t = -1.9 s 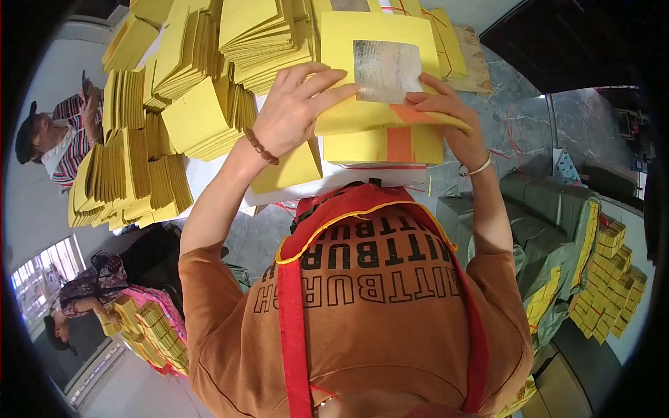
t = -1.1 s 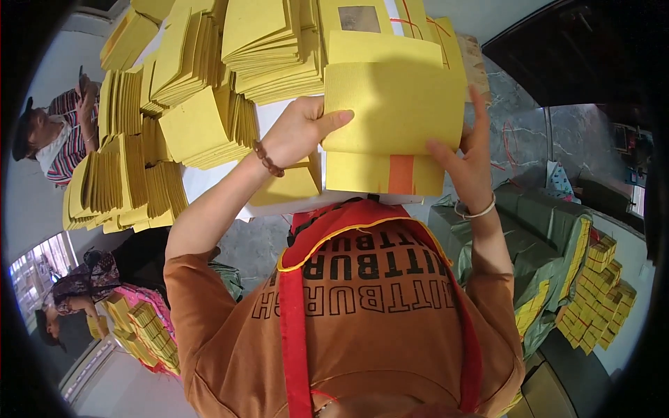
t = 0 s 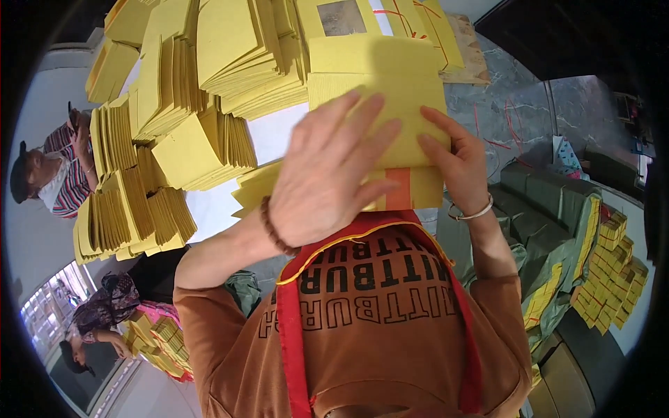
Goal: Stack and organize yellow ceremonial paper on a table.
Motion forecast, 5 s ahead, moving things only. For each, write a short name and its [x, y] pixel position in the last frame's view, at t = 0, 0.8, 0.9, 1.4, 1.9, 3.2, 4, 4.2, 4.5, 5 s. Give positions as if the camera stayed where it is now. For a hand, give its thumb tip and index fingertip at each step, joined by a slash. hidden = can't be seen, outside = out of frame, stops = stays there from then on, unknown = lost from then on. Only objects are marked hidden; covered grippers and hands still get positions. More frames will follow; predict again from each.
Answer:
yellow ceremonial paper bundle: [378, 118] [372, 132] [369, 133] [243, 277] [270, 206] [294, 232] stops
left hand: [385, 186]/[391, 124] [377, 163]/[401, 121] [376, 158]/[404, 118] [227, 264]/[238, 238] [275, 206]/[279, 181] [294, 205]/[293, 184] [353, 186]/[350, 181] [352, 188]/[348, 182] [348, 177]/[347, 172] [369, 211]/[384, 187]
right hand: [423, 140]/[422, 114] [418, 192]/[419, 148] [421, 189]/[423, 145] [419, 167]/[413, 141] [418, 164]/[407, 146] [416, 164]/[408, 148] [447, 159]/[409, 163] [453, 158]/[411, 161] [455, 165]/[413, 161] [420, 168]/[413, 158]

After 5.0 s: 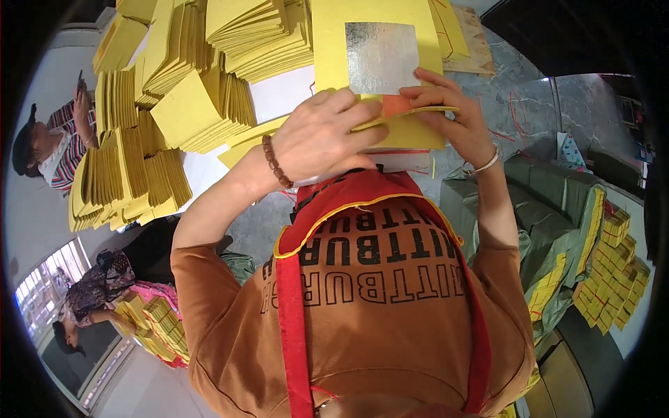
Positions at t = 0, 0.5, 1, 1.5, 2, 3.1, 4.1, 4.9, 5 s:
yellow ceremonial paper bundle: [380, 63] [380, 60] [379, 57] [382, 92] [382, 76] [378, 80] [299, 64] [244, 217] [241, 204]
left hand: [367, 155]/[383, 128] [366, 131]/[374, 119] [324, 98]/[350, 74] [330, 119]/[335, 106] [336, 73]/[342, 78] [390, 132]/[403, 79] [242, 90]/[262, 68] [228, 230]/[235, 218] [224, 217]/[230, 204]
right hand: [420, 115]/[413, 105] [425, 119]/[413, 101] [425, 106]/[418, 91] [427, 136]/[423, 122] [428, 98]/[432, 66] [425, 108]/[428, 85] [339, 190]/[316, 197] [332, 196]/[324, 195] [325, 195]/[317, 188]

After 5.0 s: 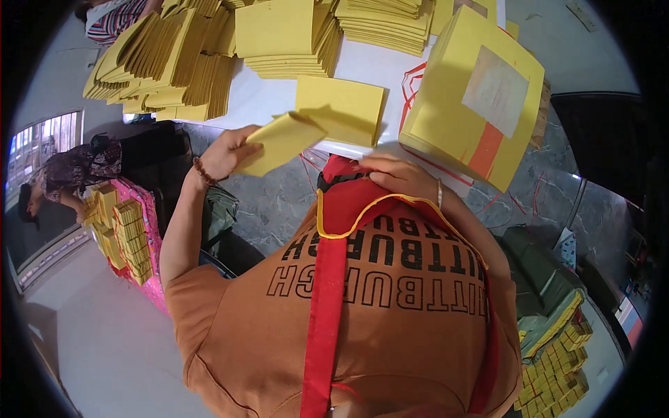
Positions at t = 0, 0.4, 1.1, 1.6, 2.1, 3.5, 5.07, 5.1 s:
yellow ceremonial paper bundle: [280, 143] [348, 107] [341, 110] [341, 112] [325, 114] hidden hidden hidden
small stack of folded yellow paper: [343, 117] [343, 117] [343, 117] [341, 115] [323, 115] [321, 111] [322, 126] [327, 127]
left hand: [259, 148]/[270, 138] [317, 122]/[337, 101] [335, 130]/[335, 103] [324, 113]/[302, 96] [308, 125]/[293, 85] [284, 127]/[279, 104] [293, 119]/[283, 109] [293, 117]/[281, 107]
right hand: [373, 176]/[364, 165] [365, 155]/[362, 136] [370, 163]/[374, 139] [366, 161]/[376, 132] [359, 125]/[391, 99] [362, 131]/[371, 111] [353, 143]/[351, 126] [354, 144]/[351, 129]

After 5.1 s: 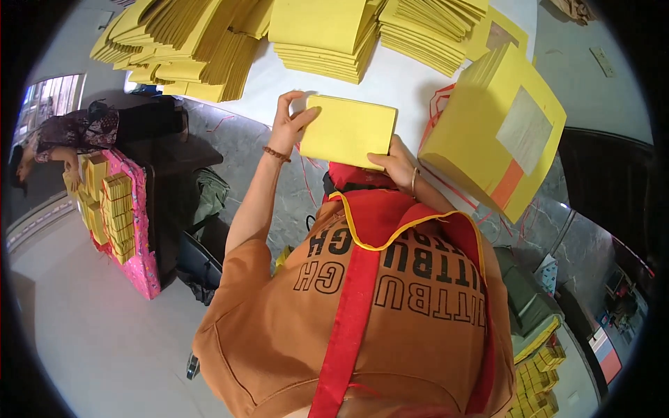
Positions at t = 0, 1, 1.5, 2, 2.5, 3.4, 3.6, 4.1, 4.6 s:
small stack of folded yellow paper: [348, 131] [344, 108] [346, 109] [347, 109] [348, 107] [353, 100] stops
left hand: [312, 114]/[300, 102] [311, 104]/[301, 87] [318, 105]/[314, 86] [344, 114]/[340, 92] [345, 114]/[342, 92] [428, 108]/[437, 91] [458, 167]/[481, 148] [474, 165]/[480, 160] [476, 155]/[475, 153]
right hand: [369, 151]/[367, 135] [363, 134]/[383, 103] [359, 135]/[374, 109] [362, 146]/[371, 115] [359, 146]/[366, 118] [554, 191]/[556, 175] [520, 187]/[521, 177] [493, 207]/[504, 181] [503, 203]/[513, 179]

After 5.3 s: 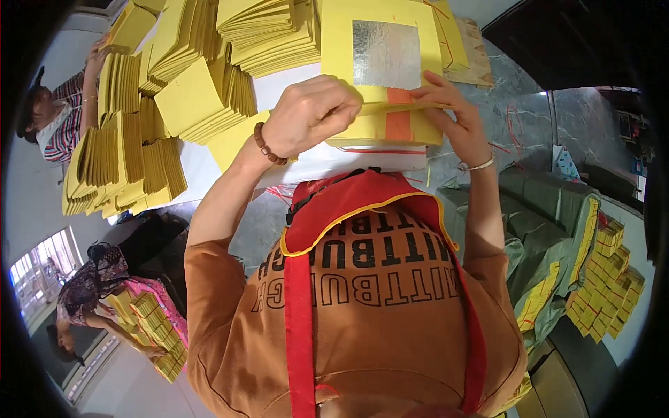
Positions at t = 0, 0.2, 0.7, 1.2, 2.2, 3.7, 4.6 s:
yellow ceremonial paper bundle: [384, 59] [382, 55] [380, 96] [380, 67] [377, 52] [384, 44] [225, 158]
left hand: [346, 115]/[345, 107] [335, 101]/[356, 69] [331, 133]/[347, 115] [339, 78]/[331, 67] [329, 83]/[326, 81] [388, 121]/[396, 81] [246, 173]/[246, 148]
right hand: [426, 118]/[418, 97] [432, 105]/[423, 94] [422, 139]/[417, 122] [423, 100]/[424, 82] [417, 104]/[421, 88] [386, 134]/[410, 86] [444, 92]/[437, 72]

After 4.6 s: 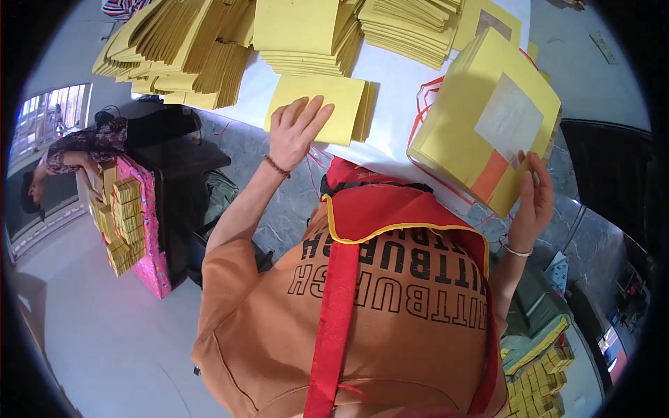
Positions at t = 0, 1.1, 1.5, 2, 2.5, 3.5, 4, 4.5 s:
yellow ceremonial paper bundle: [317, 109] [359, 107] stops
yellow ceremonial paper bundle: [493, 120] [493, 120] [494, 120] [499, 120] [500, 118] [499, 115] [475, 160] [492, 133]
left hand: [312, 126]/[328, 104] [366, 139]/[381, 111] [444, 169]/[467, 158] [460, 153]/[460, 149] [460, 144]/[458, 141] [456, 146]/[459, 141] [436, 145]/[465, 154] [469, 116]/[459, 113]
right hand: [529, 177]/[534, 156] [499, 172]/[505, 158] [496, 169]/[496, 154] [538, 181]/[499, 166] [552, 191]/[504, 161] [503, 177]/[505, 159] [500, 202]/[503, 190] [518, 172]/[528, 155]

